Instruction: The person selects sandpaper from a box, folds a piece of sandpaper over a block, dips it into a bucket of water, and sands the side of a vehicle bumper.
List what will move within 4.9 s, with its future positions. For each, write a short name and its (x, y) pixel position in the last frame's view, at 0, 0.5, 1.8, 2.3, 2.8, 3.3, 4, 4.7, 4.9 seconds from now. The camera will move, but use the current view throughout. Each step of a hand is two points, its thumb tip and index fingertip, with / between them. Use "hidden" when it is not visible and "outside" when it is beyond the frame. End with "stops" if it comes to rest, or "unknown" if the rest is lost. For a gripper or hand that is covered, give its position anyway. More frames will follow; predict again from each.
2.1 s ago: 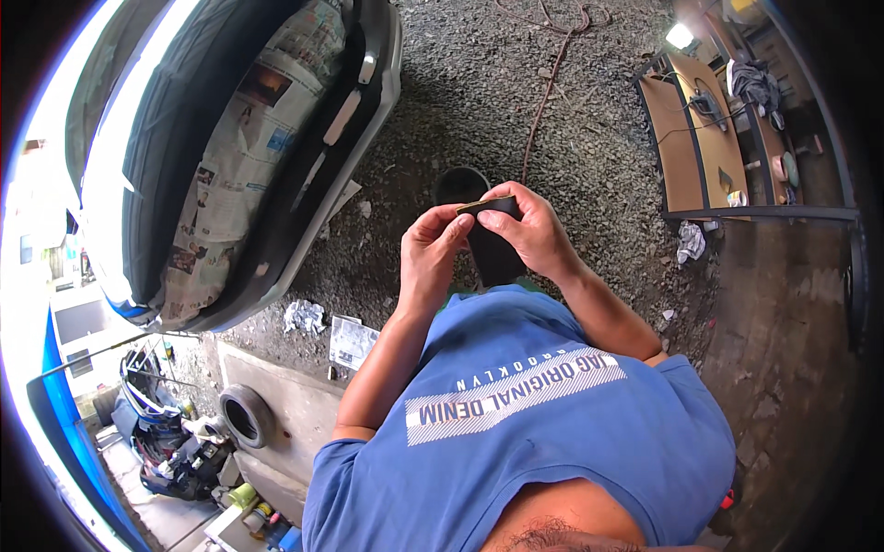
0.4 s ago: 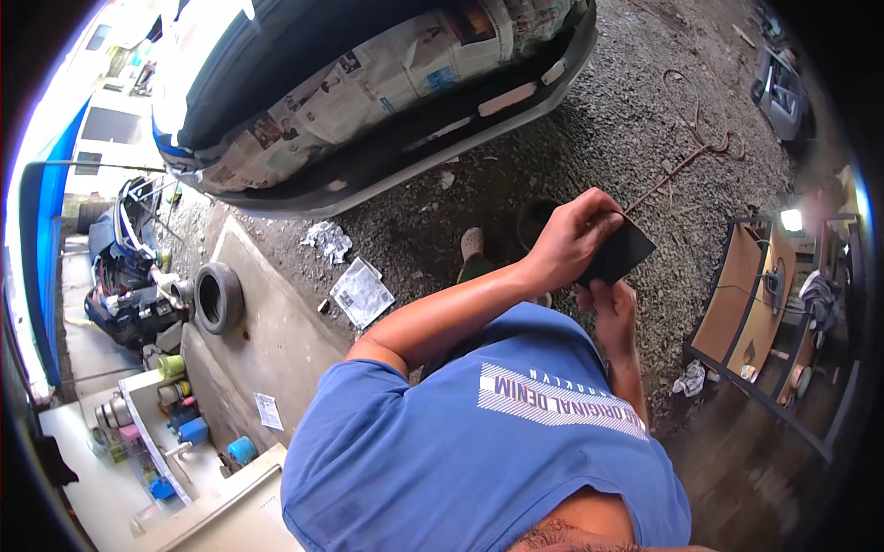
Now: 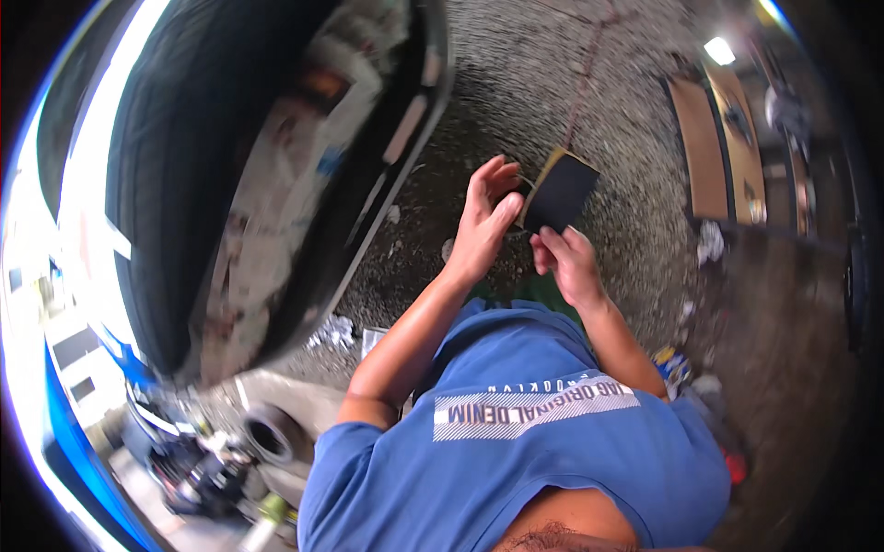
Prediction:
folded black sandpaper: (559, 193) (483, 234) (495, 210) (501, 197) (504, 200) (498, 222) (584, 196) (522, 247) (489, 272)
brown wooden sanding block: hidden hidden (507, 220) (502, 215) (505, 214) (500, 238) (585, 209) (523, 270) (493, 298)
left hand: (523, 202)/(513, 172) (479, 228)/(483, 233) (493, 209)/(495, 210) (495, 199)/(500, 200) (505, 204)/(506, 203) (500, 224)/(500, 226) (514, 263)/(509, 272) (475, 340)/(453, 324) (466, 347)/(453, 337)
right hand: (546, 230)/(536, 242) (503, 257)/(506, 256) (505, 233)/(511, 229) (497, 234)/(514, 220) (499, 236)/(515, 221) (504, 232)/(506, 225) (580, 205)/(587, 191) (519, 245)/(524, 250) (481, 272)/(490, 271)

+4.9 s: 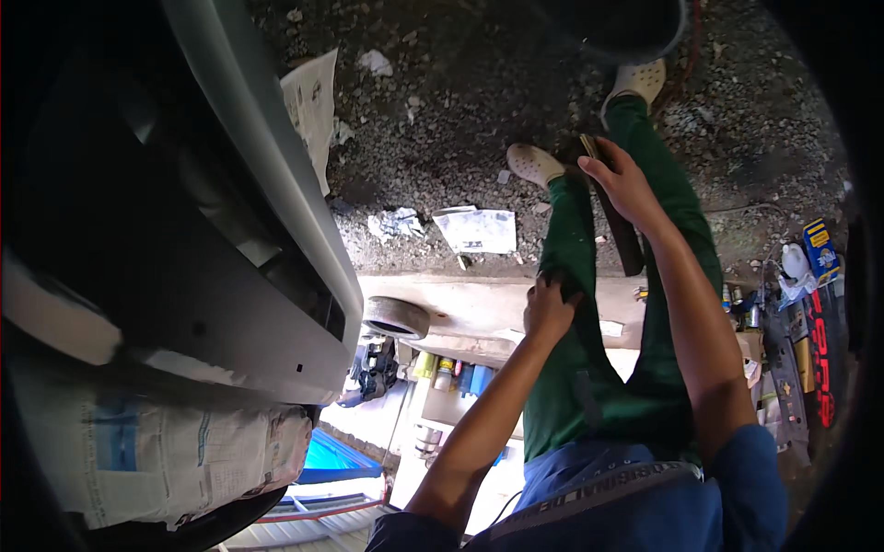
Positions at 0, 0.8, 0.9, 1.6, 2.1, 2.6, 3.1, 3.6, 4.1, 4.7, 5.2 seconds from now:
folded black sandpaper: (593, 149) (550, 190) (548, 191) (550, 187) (550, 182) (553, 176) (588, 32) (593, 16) (792, 146) (671, 16) hidden
brown wooden sanding block: (615, 214) (564, 216) (562, 215) (565, 212) (565, 208) (565, 200) (616, 93) (621, 58) (791, 159) (685, 90) hidden
left hand: (577, 296)/(554, 270) (334, 207)/(262, 224) (334, 210)/(262, 227) (334, 258)/(305, 280) (310, 210)/(264, 234) (354, 248)/(317, 271) (584, 317)/(561, 277) (601, 301)/(576, 270) (562, 302)/(501, 251) (491, 255)/(451, 218) (477, 252)/(448, 224)
right hand: (578, 161)/(593, 137) (540, 206)/(556, 174) (540, 207)/(555, 175) (541, 202)/(556, 169) (541, 199)/(556, 166) (543, 194)/(557, 160) (578, 35)/(591, 46) (579, 9)/(585, 19) (778, 150)/(788, 139) (636, 94)/outside unknown

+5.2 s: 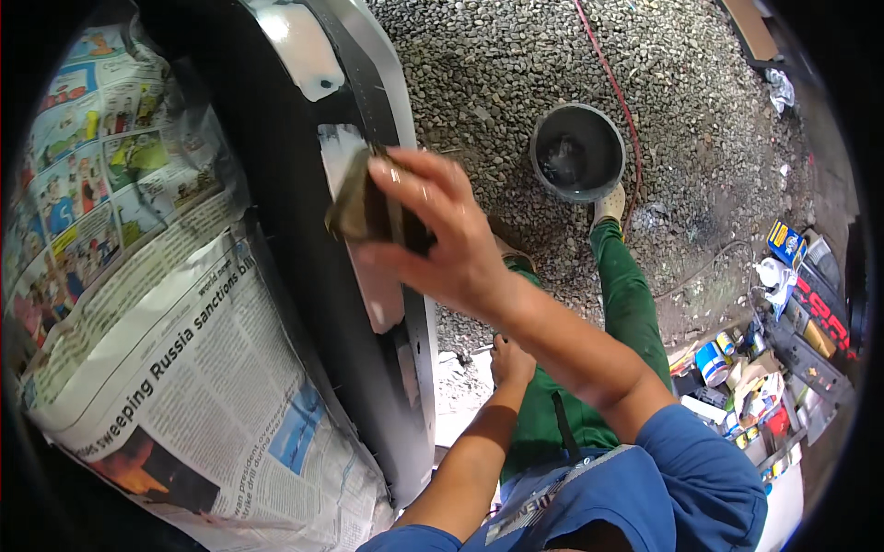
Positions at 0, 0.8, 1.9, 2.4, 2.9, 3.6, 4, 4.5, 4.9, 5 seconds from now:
folded black sandpaper: (403, 210) (381, 194) (371, 141) (414, 236) (414, 145) (349, 158) (349, 175) (386, 179) (382, 278) (409, 334)
brown wooden sanding block: (373, 204) (345, 181) (335, 130) (388, 245) (382, 134) (350, 197) (337, 175) (371, 177) (375, 294) (394, 346)
right hand: (374, 254)/(376, 169) (337, 230)/(342, 135) (329, 181)/(332, 93) (379, 287)/(370, 211) (367, 183)/(382, 92) (345, 239)/(304, 173) (334, 214)/(294, 147) (372, 218)/(340, 151) (384, 316)/(360, 272) (404, 374)/(383, 347)

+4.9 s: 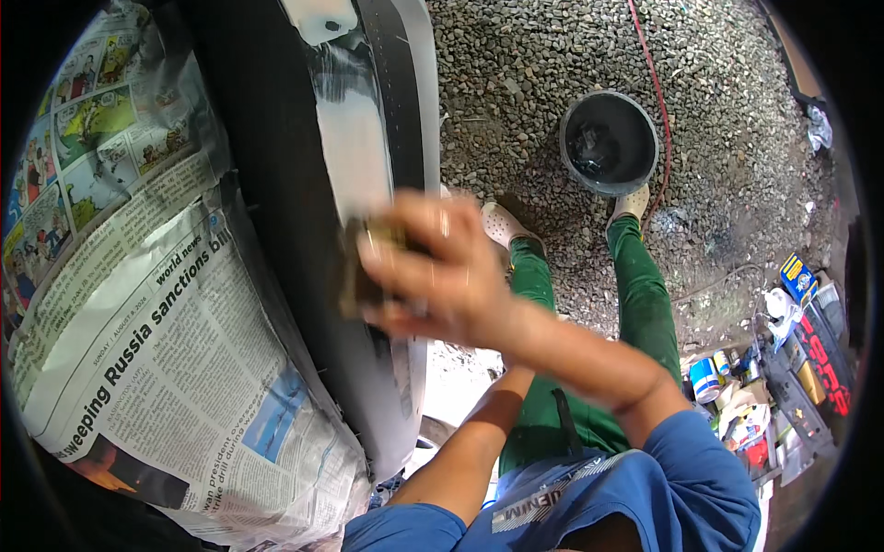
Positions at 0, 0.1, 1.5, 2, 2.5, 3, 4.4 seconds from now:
folded black sandpaper: (391, 255) (413, 319) (427, 275) (444, 106) (629, 164) (590, 168) (790, 234)
brown wooden sanding block: (380, 273) (395, 330) (400, 287) (412, 89) (627, 192) (580, 184) (786, 231)
left hand: (541, 325)/(525, 310) (539, 324)/(523, 310) (538, 322)/(520, 311) (538, 324)/(526, 311) (542, 328)/(529, 315) (552, 331)/(538, 319) (768, 225)/(768, 199)
right hand: (388, 297)/(365, 248) (402, 360)/(382, 333) (393, 319)/(391, 264) (383, 150)/(418, 57) (628, 147)/(618, 154) (618, 148)/(610, 156) (786, 270)/(807, 213)

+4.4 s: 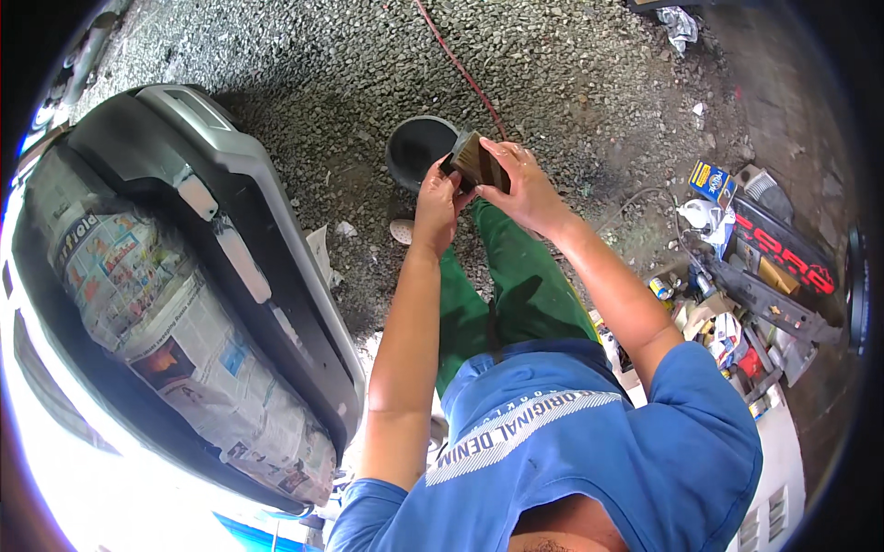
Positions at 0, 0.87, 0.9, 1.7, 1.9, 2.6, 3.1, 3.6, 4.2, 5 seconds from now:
folded black sandpaper: (483, 163) (478, 139) (477, 139) (473, 137) (459, 158) (555, 163) (294, 282) (272, 291) (277, 286) (280, 294)
brown wooden sanding block: (477, 164) (496, 157) (495, 157) (498, 178) (473, 166) (564, 172) (293, 289) (266, 291) (269, 286) (277, 300)
left hand: (457, 171)/(458, 152) (503, 193)/(474, 150) (503, 192)/(475, 150) (460, 167)/(461, 155) (461, 168)/(443, 158) (473, 277)/(455, 271) (468, 309)/(447, 298) (442, 318)/(432, 307) stops
right hand: (483, 191)/(484, 139) (497, 195)/(504, 138) (498, 195)/(505, 137) (489, 152)/(478, 123) (483, 185)/(462, 131) (552, 176)/(553, 151) (305, 302)/(276, 282) (270, 299)/(249, 279) (272, 301)/(252, 282) (292, 305)/(269, 289)

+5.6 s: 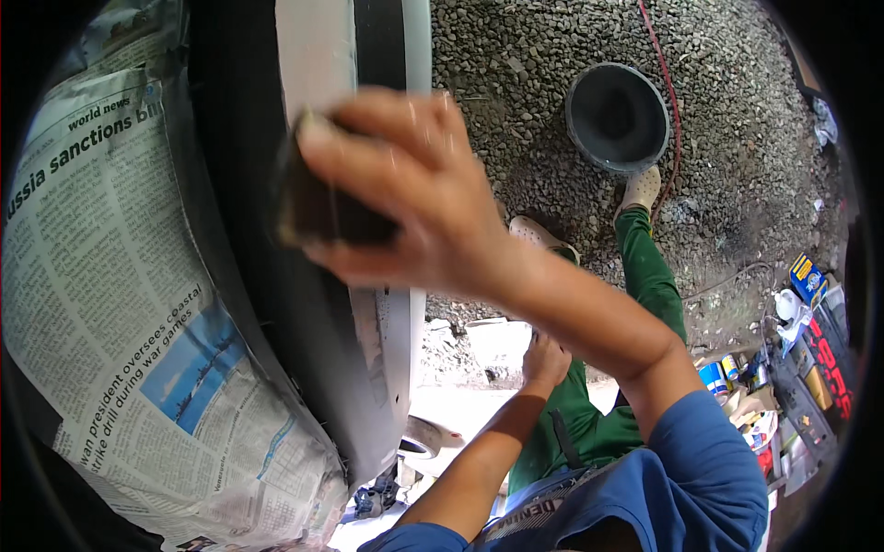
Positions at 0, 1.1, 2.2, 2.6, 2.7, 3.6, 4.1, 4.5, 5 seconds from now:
folded black sandpaper: (356, 207) (397, 230) (314, 123) (345, 155) (382, 207) (294, 139) (353, 256) (311, 242) (340, 143)
brown wooden sanding block: (331, 200) (369, 220) (268, 127) (308, 165) (356, 248) (252, 143) (338, 291) (300, 289) (311, 152)
right hand: (334, 240)/(304, 143) (371, 251)/(346, 166) (287, 194)/(239, 100) (318, 216)/(277, 136) (358, 257)/(319, 200) (286, 225)/(237, 143) (347, 295)/(302, 250) (310, 266)/(265, 229) (318, 209)/(277, 133)

